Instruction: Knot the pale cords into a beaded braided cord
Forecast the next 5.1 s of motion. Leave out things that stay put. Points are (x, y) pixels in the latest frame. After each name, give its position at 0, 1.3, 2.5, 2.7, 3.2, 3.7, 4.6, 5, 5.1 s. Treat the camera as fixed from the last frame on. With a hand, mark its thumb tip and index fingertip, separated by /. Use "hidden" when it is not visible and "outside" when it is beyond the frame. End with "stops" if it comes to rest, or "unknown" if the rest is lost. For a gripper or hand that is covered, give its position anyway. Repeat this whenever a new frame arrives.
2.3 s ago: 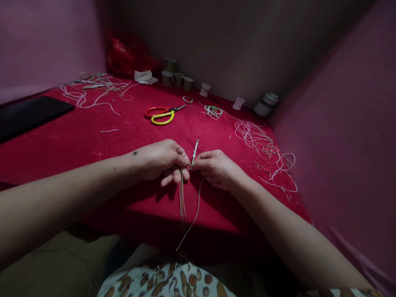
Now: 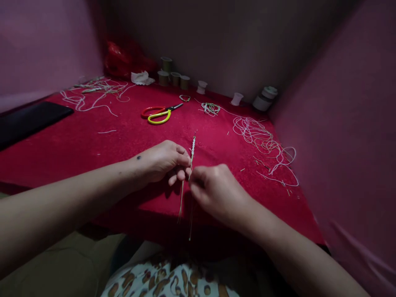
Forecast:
left hand: (191, 165)/(191, 168) (190, 165)/(189, 168) (191, 175)/(188, 180) (192, 183)/(191, 185) (187, 161)/(189, 167) (191, 164)/(189, 170) stops
right hand: (193, 184)/(191, 190) (190, 167)/(193, 169) (191, 166)/(197, 166) (192, 165)/(197, 166) (192, 166)/(198, 167) (191, 166)/(200, 169) (196, 171)/(197, 178) (169, 286)/(179, 292) (178, 244)/(187, 258)

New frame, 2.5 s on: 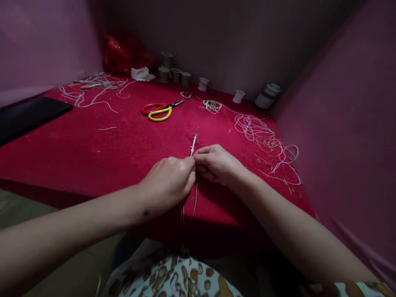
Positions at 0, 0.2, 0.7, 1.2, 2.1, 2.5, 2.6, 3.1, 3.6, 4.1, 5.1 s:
left hand: (192, 173)/(190, 178) (193, 181)/(192, 183) (189, 158)/(190, 165) (192, 162)/(190, 168) (192, 164)/(189, 169) (193, 163)/(191, 168) (193, 162)/(190, 167) (193, 162)/(189, 167) (191, 162)/(188, 167) (183, 163)/(181, 169) (189, 158)/(191, 165)
right hand: (193, 163)/(199, 164) (193, 163)/(198, 164) (193, 163)/(200, 165) (192, 164)/(202, 167) (197, 169)/(198, 176) (171, 284)/(181, 290) (180, 243)/(189, 256) (190, 164)/(189, 168) (187, 166)/(196, 163) (188, 166)/(198, 163) (191, 165)/(200, 165)

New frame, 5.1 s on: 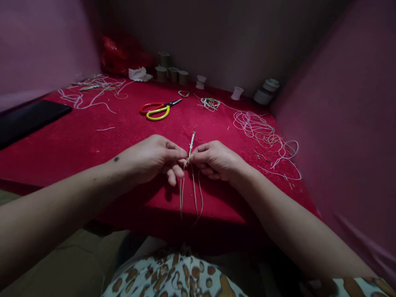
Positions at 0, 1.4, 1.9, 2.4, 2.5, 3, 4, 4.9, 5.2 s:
left hand: (187, 156)/(189, 163) (192, 160)/(190, 164) (191, 161)/(187, 164) (190, 160)/(187, 165) (191, 160)/(187, 165) (187, 163)/(186, 165) (191, 187)/(191, 187) (190, 160)/(189, 165) (191, 161)/(189, 168)
right hand: (188, 162)/(198, 162) (177, 247)/(176, 244) (193, 166)/(190, 164) (189, 161)/(196, 161) (189, 162)/(197, 161) (189, 162)/(198, 162) (192, 163)/(199, 163) (188, 160)/(200, 165) (190, 161)/(196, 165)

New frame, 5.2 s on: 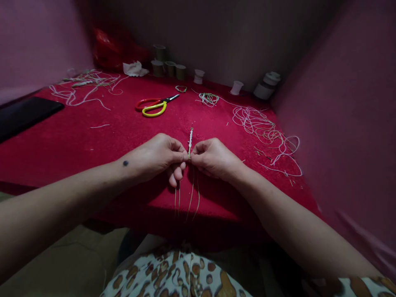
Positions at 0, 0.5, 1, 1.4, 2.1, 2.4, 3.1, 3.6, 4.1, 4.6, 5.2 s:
left hand: (189, 158)/(186, 166) (188, 159)/(188, 166) (188, 160)/(188, 161) (189, 160)/(186, 164) (188, 159)/(183, 164) (188, 159)/(182, 163) (187, 158)/(181, 163) (183, 157)/(180, 164) (185, 171)/(182, 178) (186, 189)/(183, 196) (186, 161)/(182, 163)
right hand: (188, 159)/(194, 163) (191, 173)/(189, 181) (180, 239)/(190, 255) (190, 165)/(187, 161) (198, 183)/(191, 183) (189, 265)/(186, 282) (182, 158)/(187, 161) (180, 159)/(188, 161) (185, 160)/(190, 160) (185, 160)/(194, 162) (183, 160)/(195, 164)

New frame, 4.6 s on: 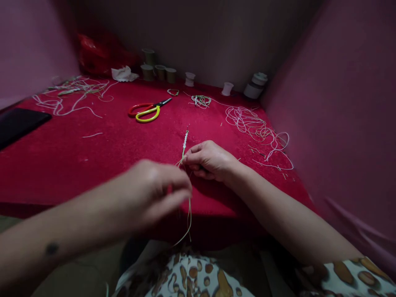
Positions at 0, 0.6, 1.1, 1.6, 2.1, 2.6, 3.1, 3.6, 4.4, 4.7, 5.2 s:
left hand: (187, 192)/(184, 198) (185, 164)/(181, 166) (187, 162)/(182, 168) (187, 162)/(185, 162) (188, 161)/(186, 164) (185, 160)/(180, 167) (183, 162)/(180, 166) (180, 162)/(178, 169) (184, 166)/(182, 174) (187, 177)/(183, 180) (179, 161)/(179, 167)
right hand: (183, 163)/(193, 164) (182, 163)/(193, 166) (188, 164)/(192, 169) (172, 285)/(187, 280) (185, 163)/(182, 168) (181, 164)/(190, 164) (181, 164)/(191, 164) (182, 165)/(193, 163) (185, 164)/(192, 163) (186, 164)/(192, 164) (184, 164)/(195, 165)

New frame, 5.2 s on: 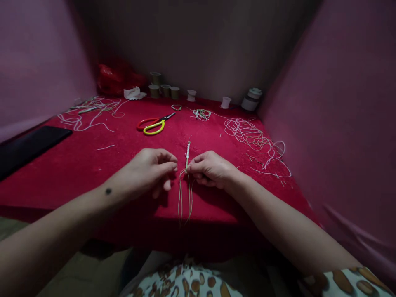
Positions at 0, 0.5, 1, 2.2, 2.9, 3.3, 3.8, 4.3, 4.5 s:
left hand: (181, 170)/(181, 175) (188, 172)/(182, 173) (189, 170)/(183, 176) (187, 170)/(185, 175) (185, 172)/(184, 175) (183, 172)/(184, 176) (184, 172)/(180, 179) (188, 184)/(186, 187) (196, 203)/(192, 210)
right hand: (185, 172)/(196, 173) (185, 171)/(195, 173) (194, 176)/(195, 181) (186, 173)/(192, 173) (185, 172)/(192, 173) stops

